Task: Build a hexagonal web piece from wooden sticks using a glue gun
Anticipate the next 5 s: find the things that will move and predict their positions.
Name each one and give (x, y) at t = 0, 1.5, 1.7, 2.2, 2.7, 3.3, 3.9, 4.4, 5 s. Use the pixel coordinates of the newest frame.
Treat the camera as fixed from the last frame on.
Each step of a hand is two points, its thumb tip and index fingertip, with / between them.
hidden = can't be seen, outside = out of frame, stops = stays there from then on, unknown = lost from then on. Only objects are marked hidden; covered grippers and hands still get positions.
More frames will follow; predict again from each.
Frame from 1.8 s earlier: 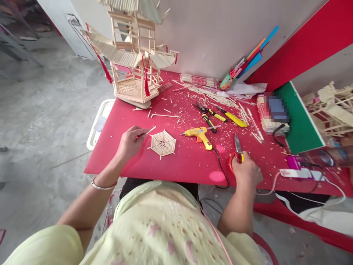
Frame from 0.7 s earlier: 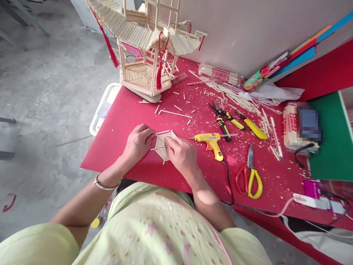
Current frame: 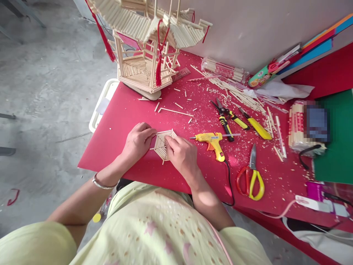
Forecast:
hexagonal wooden stick web: (162, 146) (161, 145) (160, 146) (161, 145) (161, 146) (161, 146) (161, 146) (162, 147) (169, 154)
short wooden stick: (163, 132) (164, 132) (163, 132) (164, 132) (164, 132) (164, 132) (164, 132) (160, 128) (194, 137)
left hand: (152, 133)/(158, 134) (152, 133)/(159, 134) (154, 133)/(159, 134) (154, 133)/(158, 134) (154, 133)/(159, 134) (155, 133)/(158, 134) (154, 133)/(158, 134) (151, 130)/(154, 131) (186, 144)/(181, 141)
right hand: (170, 143)/(165, 137) (167, 141)/(166, 130) (167, 141)/(166, 131) (167, 141)/(167, 131) (167, 141)/(167, 130) (167, 140)/(167, 130) (166, 140)/(167, 130) (168, 144)/(165, 130) (249, 180)/(263, 173)

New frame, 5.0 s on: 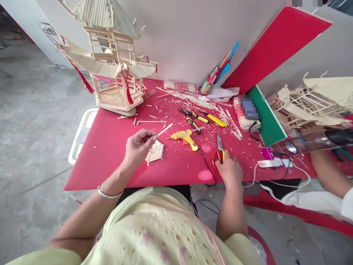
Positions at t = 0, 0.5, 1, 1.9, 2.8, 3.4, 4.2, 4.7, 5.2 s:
short wooden stick: (163, 131) (155, 129) (156, 135) (158, 138) (147, 123) (149, 113) (160, 117) stops
red and yellow handled scissors: (220, 149) (207, 160) (164, 156) (164, 153) (152, 155) (170, 148) (161, 142) stops
left hand: (158, 137)/(156, 137) (146, 135)/(143, 136) (142, 140)/(140, 141) (148, 140)/(144, 141) (151, 136)/(154, 141) (149, 127)/(148, 125) (157, 131)/(155, 131) stops
right hand: (220, 160)/(228, 151) (199, 162)/(202, 151) (158, 162)/(155, 156) (156, 158)/(158, 156) (154, 154)/(146, 161) (164, 150)/(161, 147) (155, 144)/(154, 141) (157, 144)/(155, 142) (157, 148)/(157, 143)

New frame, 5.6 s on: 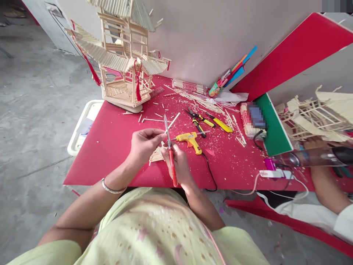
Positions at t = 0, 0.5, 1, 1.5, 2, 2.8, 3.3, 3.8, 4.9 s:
short wooden stick: (173, 122) (172, 128) (162, 137) (152, 141) (149, 138) (152, 134) (151, 136) stops
red and yellow handled scissors: (170, 148) (170, 153) (209, 151) (216, 150) stops
left hand: (168, 135)/(165, 134) (169, 139)/(166, 138) (166, 139)/(163, 138) (155, 138)/(150, 139) (147, 137)/(144, 141) (150, 134)/(150, 136) (148, 136)/(148, 138) (147, 135)/(149, 138) (145, 136)/(147, 139)
right hand: (162, 151)/(163, 147) (164, 149)/(162, 153) (207, 149)/(210, 152) (211, 151)/(211, 147) (156, 139)/(150, 140) (159, 145)/(154, 141) (156, 147)/(152, 143) (156, 147)/(151, 145) (164, 150)/(162, 144)

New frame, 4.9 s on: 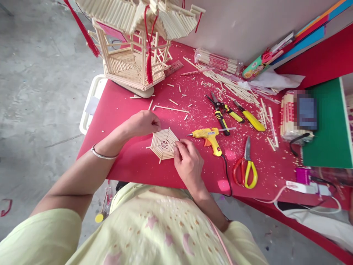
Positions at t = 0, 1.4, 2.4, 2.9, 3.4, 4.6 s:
right hand: (177, 149)/(175, 142) (177, 153)/(173, 147) (169, 132)/(169, 126) (169, 151)/(166, 147) stops

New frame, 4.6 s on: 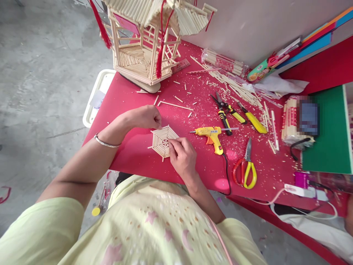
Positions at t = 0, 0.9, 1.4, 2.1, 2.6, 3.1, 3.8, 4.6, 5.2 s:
hexagonal wooden stick web: (164, 141) (164, 141) (164, 141) (164, 141) (164, 141) (167, 143) (171, 123) (172, 122) (174, 130)
short wooden stick: (162, 128) (163, 128) (160, 127) (153, 125) (137, 128) (140, 144) (150, 136) (155, 135) (158, 135)
yellow glue gun: (211, 135) (211, 135) (212, 134) (203, 118) (202, 124) (185, 129) (249, 131) (230, 122) (228, 123)
left hand: (159, 128)/(156, 129) (159, 128)/(156, 130) (159, 127)/(155, 128) (150, 124)/(150, 128) (148, 131)/(147, 133) (156, 144)/(146, 148) (163, 133)/(159, 138) (158, 132)/(160, 132) (164, 133)/(153, 143)
right hand: (172, 146)/(168, 140) (172, 146)/(168, 140) (218, 148)/(221, 137) (191, 129)/(208, 121) (193, 135)/(205, 129) (186, 141)/(187, 139) (228, 144)/(241, 145) (213, 132)/(227, 134) (218, 133)/(235, 128)

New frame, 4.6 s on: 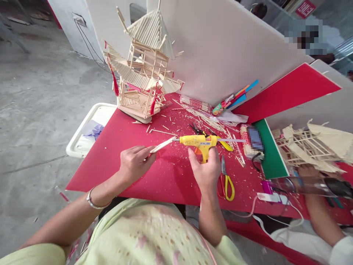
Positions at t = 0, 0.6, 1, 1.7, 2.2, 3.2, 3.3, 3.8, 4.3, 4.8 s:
hexagonal wooden stick web: (163, 145) (164, 151) (163, 152) (162, 157) stops
yellow glue gun: (200, 143) (200, 143) (196, 145) (197, 148) (195, 148) (186, 149) (186, 149) (187, 149) (187, 149) (193, 147)
left hand: (153, 152)/(154, 152) (157, 153)/(148, 162) (156, 152)/(149, 159) (157, 156)/(150, 162) (158, 157)/(151, 163) (159, 157)/(154, 163) (159, 156)/(153, 162) (159, 156)/(153, 163) stops
right hand: (191, 149)/(201, 151) (195, 150)/(205, 146) (197, 153)/(204, 147) (199, 154)/(206, 150) (198, 155)/(204, 147) (189, 157)/(193, 151) (189, 157)/(193, 151) (189, 157)/(193, 150) (190, 157)/(194, 150) (195, 156)/(198, 152)

